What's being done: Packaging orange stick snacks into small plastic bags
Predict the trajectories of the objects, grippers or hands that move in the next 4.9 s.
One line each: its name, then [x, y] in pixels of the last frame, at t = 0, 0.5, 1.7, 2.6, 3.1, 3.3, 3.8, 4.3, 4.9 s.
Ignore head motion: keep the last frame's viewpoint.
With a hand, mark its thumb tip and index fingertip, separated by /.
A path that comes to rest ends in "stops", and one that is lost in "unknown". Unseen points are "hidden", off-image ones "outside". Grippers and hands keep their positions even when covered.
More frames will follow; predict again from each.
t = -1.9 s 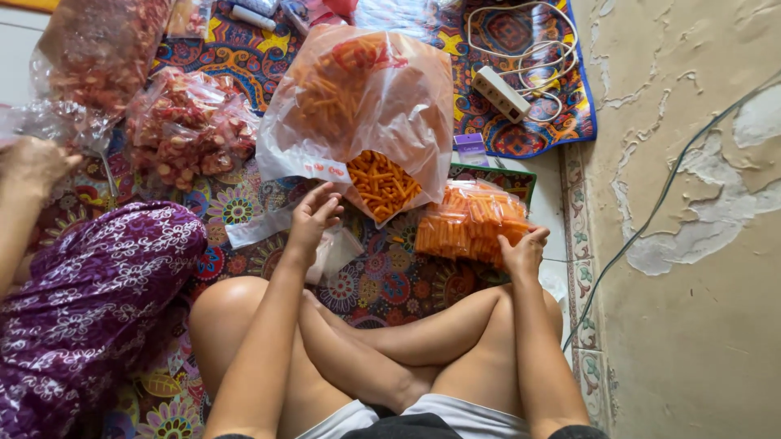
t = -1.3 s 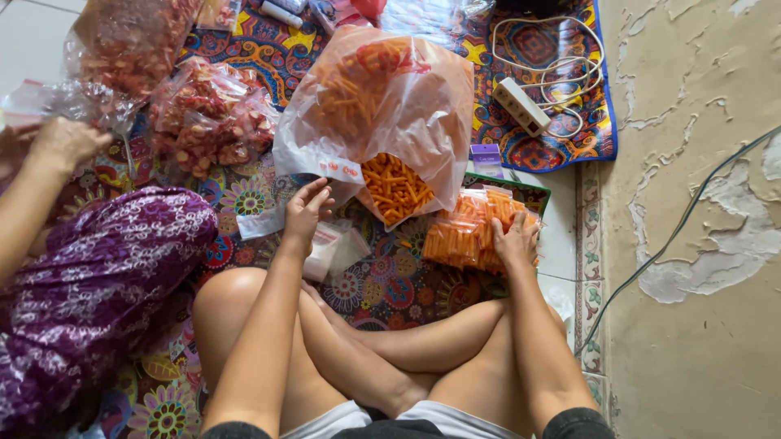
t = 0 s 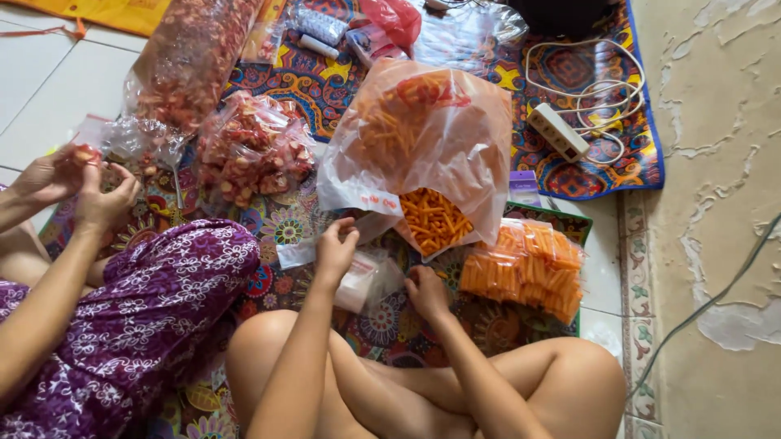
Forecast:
small clear plastic bag: [382, 274] [387, 277] [398, 276] [413, 275] [403, 292] [403, 292] [395, 270] [393, 266] [390, 261]
left hand: [357, 232]/[354, 218] [389, 252]/[390, 236] [405, 261]/[406, 263] [413, 266]/[409, 267] [420, 257]/[425, 280] [420, 264]/[428, 284] [405, 234]/[421, 261] [404, 228]/[419, 253] [394, 221]/[412, 244]
right hand: [405, 280]/[409, 272] [399, 276]/[401, 275] [403, 266]/[405, 265] [415, 261]/[414, 259] [414, 289]/[412, 281] [411, 288]/[409, 278] [415, 199]/[422, 199] [396, 190]/[409, 199] [454, 226]/[457, 214]

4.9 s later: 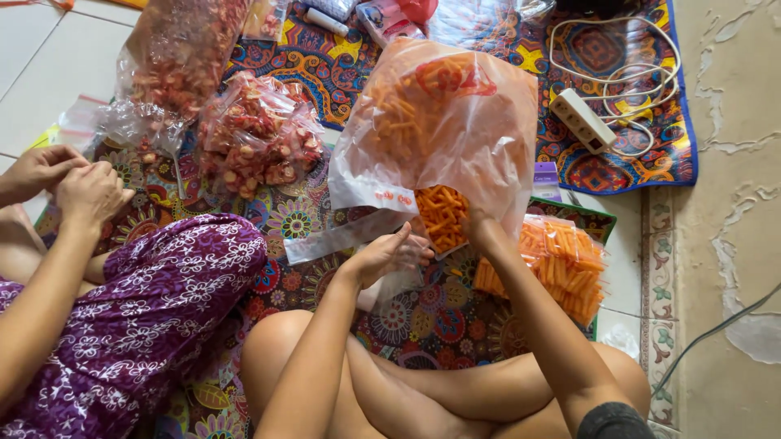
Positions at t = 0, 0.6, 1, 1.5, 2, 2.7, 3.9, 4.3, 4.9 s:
few orange snack sticks: hidden hidden hidden [434, 253] [430, 251] [419, 266] [404, 269] [402, 261] hidden
few orange snack sticks: hidden hidden hidden hidden hidden hidden hidden [430, 217] [429, 257]
left hand: [410, 220]/[428, 244] [403, 214]/[426, 236] [404, 216]/[429, 235] [423, 234]/[438, 265] [422, 233]/[439, 260] [422, 233]/[442, 250] [404, 220]/[431, 252] [404, 219]/[430, 242] [431, 249]/[426, 276]
right hand: [468, 218]/[471, 205] [449, 213]/[453, 202] [448, 202]/[460, 206] [443, 258]/[429, 250] [439, 255]/[425, 248] [445, 247]/[433, 234] [430, 201]/[429, 197] [435, 211]/[438, 204] [427, 257]/[426, 251]

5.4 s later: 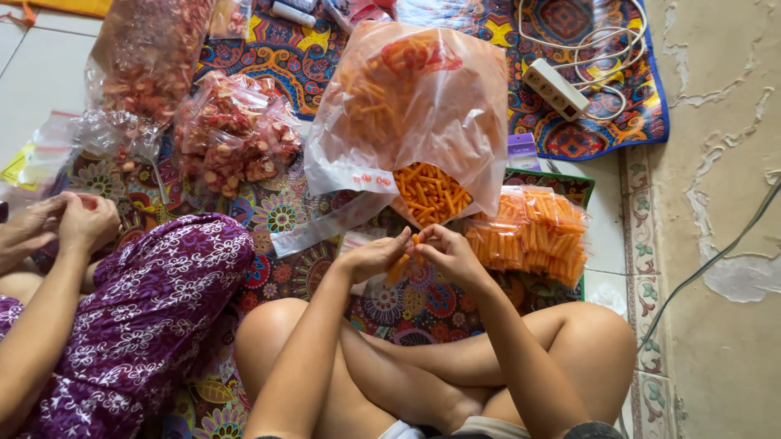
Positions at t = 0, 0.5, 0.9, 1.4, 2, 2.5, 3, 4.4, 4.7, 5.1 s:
small clear plastic bag: [402, 263] [404, 267] [405, 264] [401, 258] [404, 254] [398, 230] [379, 218] [408, 252] stops
left hand: [419, 226]/[423, 258] [414, 226]/[431, 259] [414, 228]/[426, 263] [406, 215]/[428, 247] [408, 209]/[438, 239] [373, 191]/[417, 200] [346, 183]/[394, 183] [412, 212]/[437, 244] [414, 216]/[437, 248] [413, 216]/[438, 254]
right hand: [413, 246]/[410, 240] [428, 236]/[426, 223] [411, 248]/[414, 237] [415, 249]/[414, 250] [422, 242]/[419, 247] [424, 202]/[423, 192] [412, 179]/[409, 179] [448, 222]/[444, 212] [444, 227]/[440, 220] [444, 229]/[442, 220]

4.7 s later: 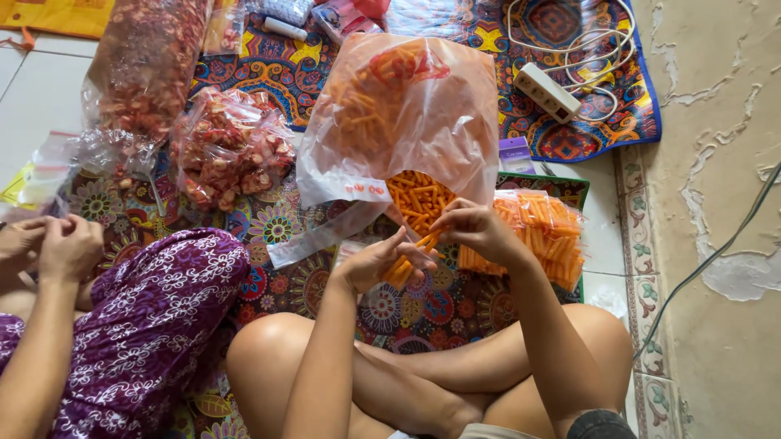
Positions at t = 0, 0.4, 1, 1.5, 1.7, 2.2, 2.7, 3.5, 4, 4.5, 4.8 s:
small clear plastic bag: [404, 265] [404, 264] [412, 266] [412, 267] [412, 266] [415, 262] [417, 263] [414, 267] [416, 242] [391, 231] [390, 235]
left hand: [406, 225]/[431, 256] [405, 225]/[431, 262] [412, 228]/[437, 252] [422, 238]/[437, 253] [412, 230]/[430, 242] [408, 228]/[433, 231] [409, 220]/[439, 217] [412, 225]/[439, 245] [407, 227]/[416, 216] [378, 206]/[400, 202] [384, 214]/[398, 208]
right hand: [435, 235]/[431, 228] [436, 237]/[434, 228] [428, 238]/[427, 230] [420, 243]/[421, 233] [418, 239]/[420, 228] [429, 234]/[419, 226] [425, 246]/[426, 240] [420, 260]/[414, 250] [434, 224]/[427, 230] [413, 189]/[411, 188] [417, 197]/[416, 191]

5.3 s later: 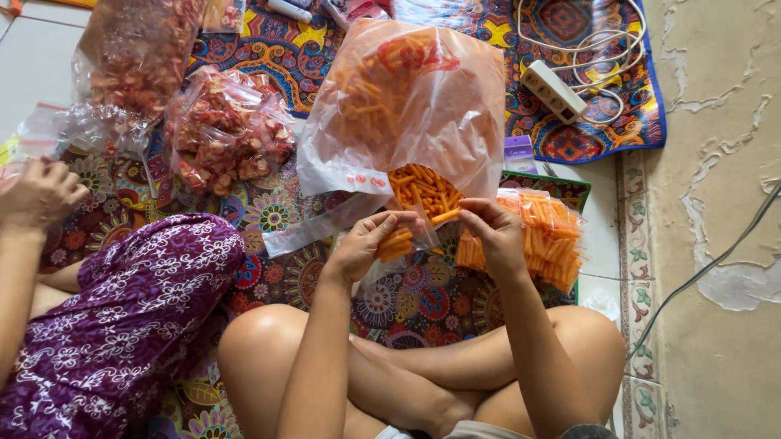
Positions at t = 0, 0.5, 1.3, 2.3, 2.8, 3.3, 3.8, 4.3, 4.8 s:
small clear plastic bag: [402, 240] [403, 242] [397, 242] [409, 253] [400, 256] [382, 253] [381, 249] [396, 252] [399, 249]
single orange snack stick: [445, 216] [441, 221] [410, 221] [410, 235] hidden hidden hidden hidden hidden
left hand: [398, 214]/[415, 212] [401, 216]/[416, 216] [399, 209]/[409, 211] [413, 217]/[420, 217] [412, 219]/[418, 215] [387, 216]/[394, 212] [384, 209]/[395, 207] [399, 224]/[404, 226] [407, 224]/[409, 223]
right hand: [458, 212]/[460, 200] [451, 217]/[453, 206] [429, 216]/[427, 215] [416, 230]/[414, 222] [411, 248]/[411, 240] [415, 192]/[413, 187] [411, 187]/[415, 177] [447, 203]/[444, 197] [441, 196]/[441, 192]

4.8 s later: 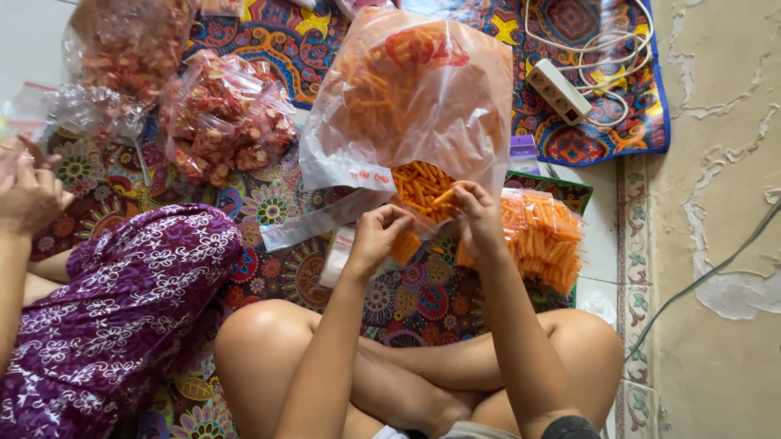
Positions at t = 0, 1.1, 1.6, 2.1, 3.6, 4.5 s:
single orange snack stick: [443, 198] [421, 208] [419, 214] hidden [421, 220] [410, 222]
left hand: [414, 217]/[416, 215] [417, 222]/[417, 196] [414, 211]/[415, 187] [420, 214]/[412, 212] [405, 222]/[405, 223] [411, 216]/[413, 216]
right hand: [450, 189]/[450, 185] [441, 210]/[432, 211] [427, 215]/[427, 216] [420, 219]/[421, 218] [425, 220]/[423, 211] [422, 216]/[414, 216]

